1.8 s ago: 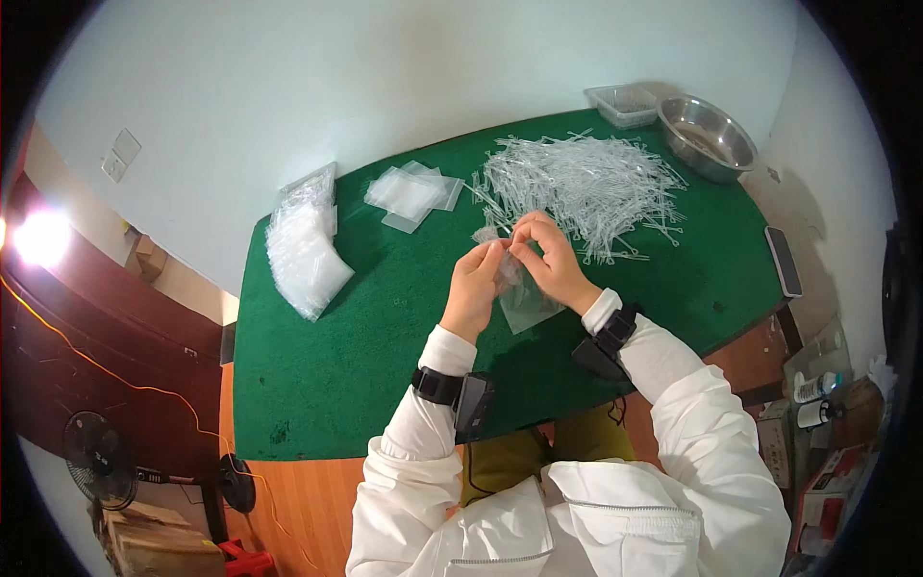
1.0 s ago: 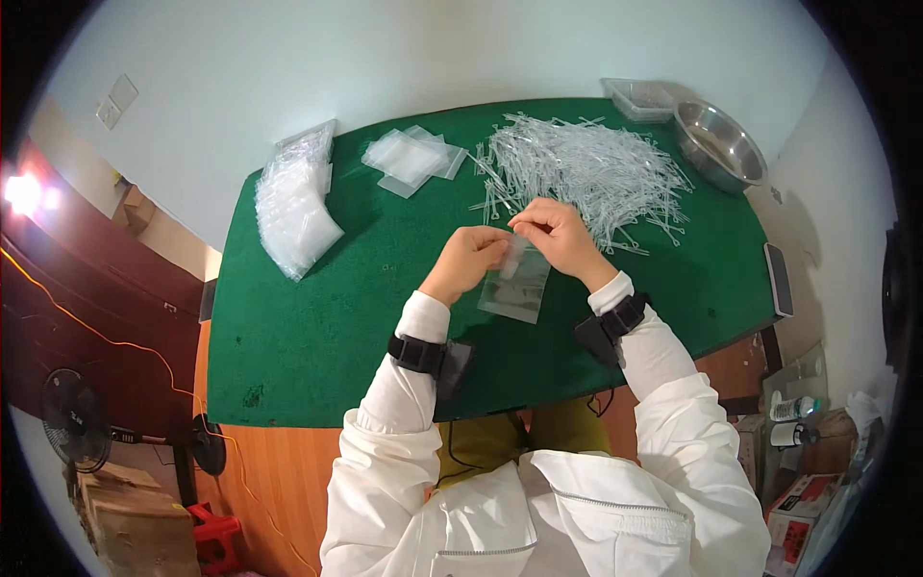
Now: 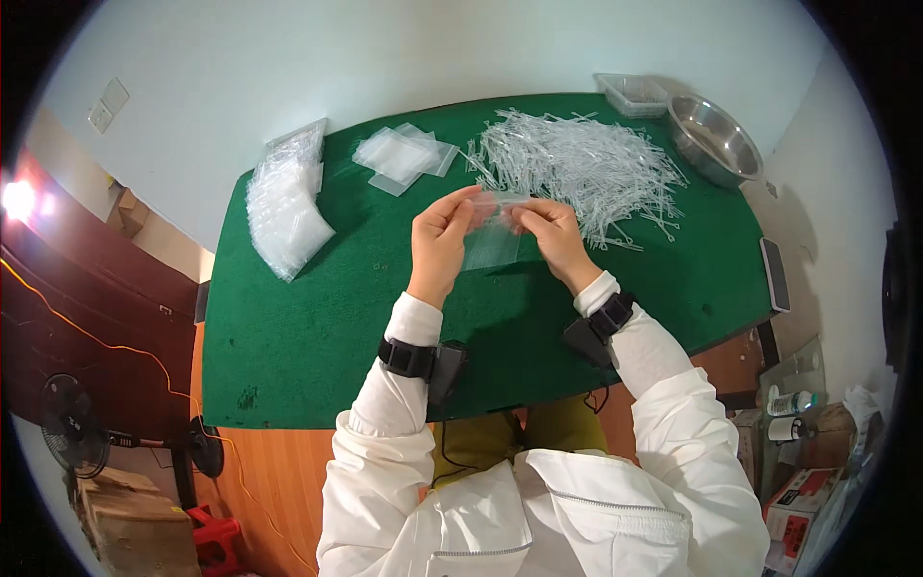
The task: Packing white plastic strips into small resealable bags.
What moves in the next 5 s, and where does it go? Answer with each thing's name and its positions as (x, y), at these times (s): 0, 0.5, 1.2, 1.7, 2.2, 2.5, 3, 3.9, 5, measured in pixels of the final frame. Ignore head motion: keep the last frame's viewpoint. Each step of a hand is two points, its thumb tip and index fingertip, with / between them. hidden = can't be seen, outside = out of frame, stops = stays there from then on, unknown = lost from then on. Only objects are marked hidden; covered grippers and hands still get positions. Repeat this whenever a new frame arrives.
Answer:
small clear resealable bag: (493, 232) (497, 234) (489, 215) (501, 189) (495, 216) (493, 220) (493, 244) (513, 258) (519, 258)
left hand: (468, 201)/(479, 189) (473, 212)/(491, 211) (457, 203)/(478, 194) (454, 201)/(489, 187) (460, 197)/(488, 191) (456, 200)/(479, 193) (469, 215)/(476, 212) (491, 224)/(493, 228) (490, 230)/(486, 232)
right hand: (519, 211)/(506, 213) (519, 204)/(513, 217) (522, 199)/(529, 205) (510, 211)/(509, 186) (519, 206)/(492, 207) (517, 208)/(492, 209) (507, 214)/(502, 222) (509, 214)/(506, 220) (516, 210)/(518, 219)

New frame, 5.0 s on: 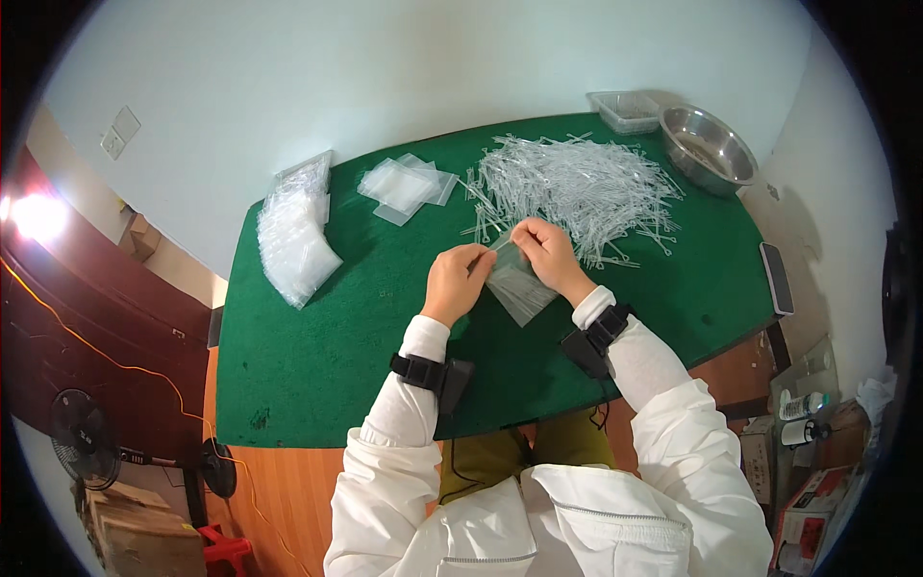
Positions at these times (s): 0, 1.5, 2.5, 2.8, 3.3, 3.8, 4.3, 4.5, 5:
small clear resealable bag: (519, 281) (519, 280) (500, 261) (499, 243) (491, 226) (471, 221) (483, 219) (486, 226) (503, 227)
left hand: (490, 256)/(486, 258) (490, 257)/(485, 253) (471, 248)/(470, 251) (463, 239)/(471, 247) (459, 234)/(472, 238) (448, 235)/(462, 236) (499, 252)/(499, 233) (452, 232)/(448, 223) (460, 236)/(469, 236)
right hand: (514, 236)/(517, 244) (515, 240)/(519, 240) (506, 251)/(509, 252) (524, 226)/(525, 233) (526, 217)/(523, 235) (521, 223)/(532, 204) (516, 230)/(505, 212) (525, 222)/(506, 214) (546, 210)/(534, 210)

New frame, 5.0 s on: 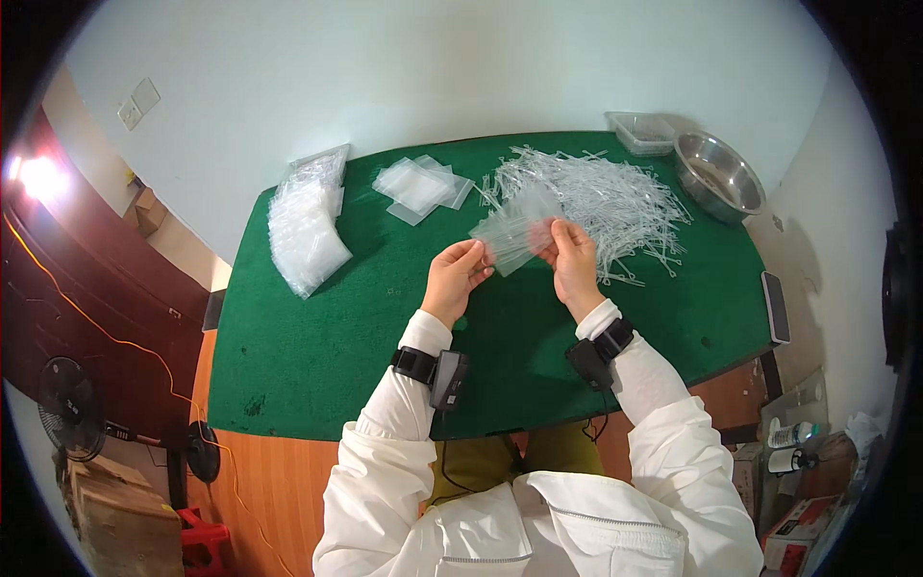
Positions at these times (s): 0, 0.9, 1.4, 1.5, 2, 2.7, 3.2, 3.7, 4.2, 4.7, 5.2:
small clear resealable bag: (515, 235) (479, 253) (338, 266) (321, 266) (299, 261) (302, 262) (308, 268) stops
left hand: (472, 241)/(480, 242) (455, 238)/(464, 239) (342, 284)/(344, 288) (325, 284)/(328, 288) (313, 286)/(284, 275) (310, 282)/(282, 268) (310, 276)/(274, 264) (318, 272)/(271, 262) (312, 272)/(263, 266) stops
right hand: (558, 223)/(546, 221) (505, 261)/(505, 263) (374, 259)/(382, 261) (360, 266)/(369, 263) (343, 260)/(354, 227) (325, 268)/(345, 228) (364, 276)/(386, 231) (402, 317)/(419, 262) unknown

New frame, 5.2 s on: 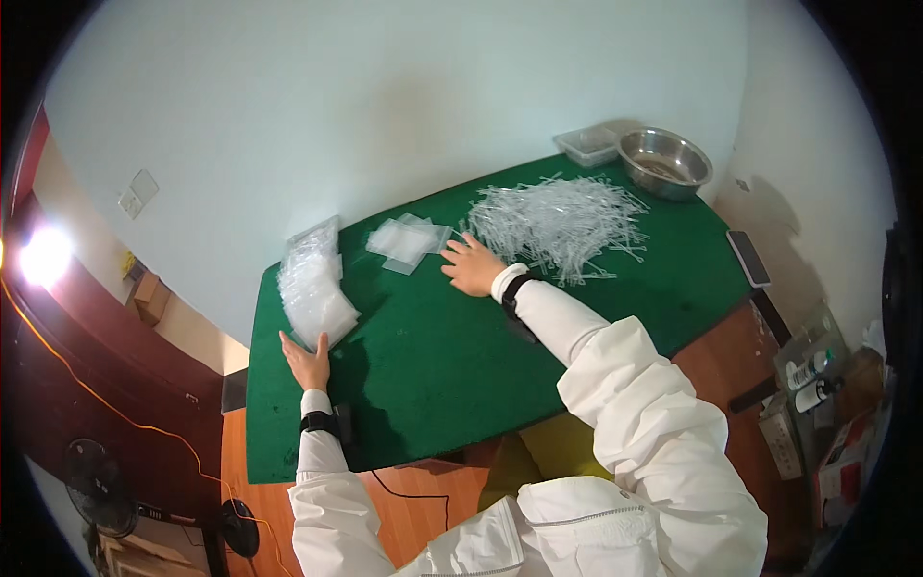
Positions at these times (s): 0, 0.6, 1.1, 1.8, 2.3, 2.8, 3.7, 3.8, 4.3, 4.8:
left hand: (323, 334)/(278, 330) (324, 335)/(284, 332) (323, 338)/(287, 335) (318, 331)/(284, 331) (363, 300)/(334, 279) (479, 306)/(460, 284) (486, 316)/(469, 291) stops
right hand: (453, 283)/(445, 264) (497, 259)/(497, 251) (463, 240)/(468, 239) (526, 227)/(528, 227) (559, 219)/(549, 211) (573, 246)/(588, 201) (589, 190)/(590, 174) (580, 179)/(582, 163) (589, 162)/(592, 152) (544, 184)/(548, 164)

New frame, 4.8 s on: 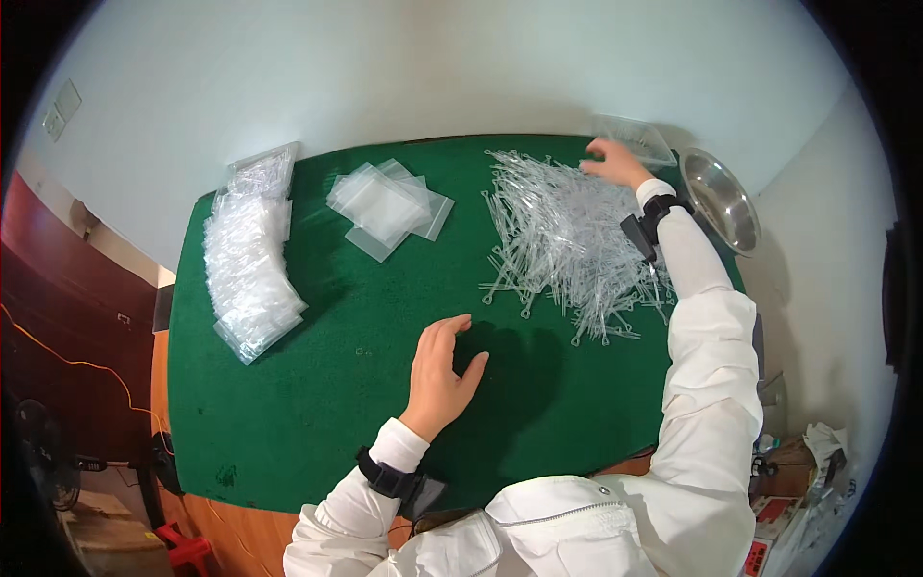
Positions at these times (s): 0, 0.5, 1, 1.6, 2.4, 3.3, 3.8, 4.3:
bunch of white plastic strips: hidden (582, 212) (587, 230) (581, 229) (590, 208) (637, 68) (621, 92) (630, 137)
right hand: (580, 171)/(588, 146) (590, 240)/(581, 187) (603, 267)/(584, 199) (602, 246)/(584, 210) (608, 234)/(598, 201) (637, 103)/(635, 74) (630, 118)/(634, 97) (641, 144)/(640, 119)

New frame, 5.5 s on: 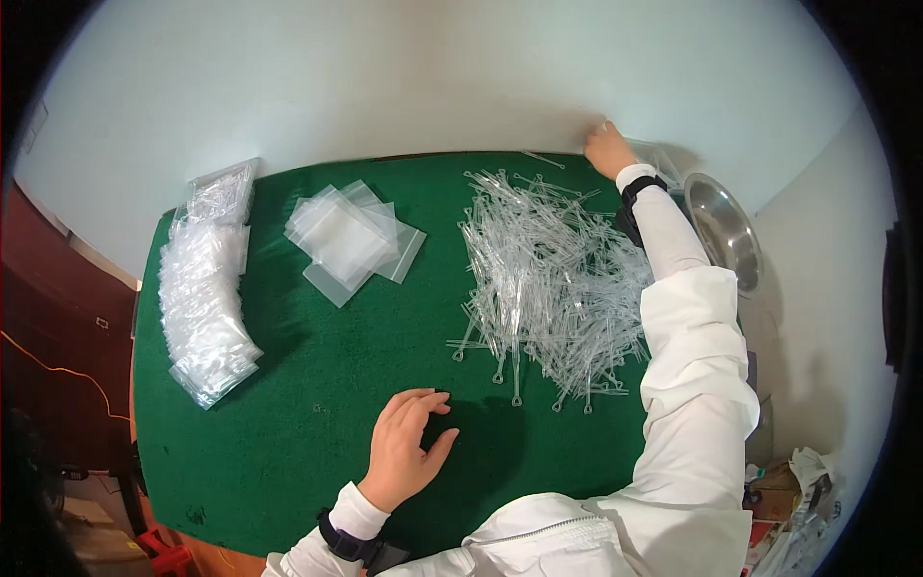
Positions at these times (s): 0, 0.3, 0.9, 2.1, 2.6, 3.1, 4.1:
single white plastic strip: (544, 159) (544, 159) (544, 159) (542, 159) (583, 158) (653, 160) (618, 151)
right hand: (597, 153)/(593, 149) (595, 155)/(595, 153) (573, 169)/(578, 164) (536, 170)/(550, 166) (572, 162)/(585, 164) (655, 161)/(657, 158) (622, 156)/(613, 147)

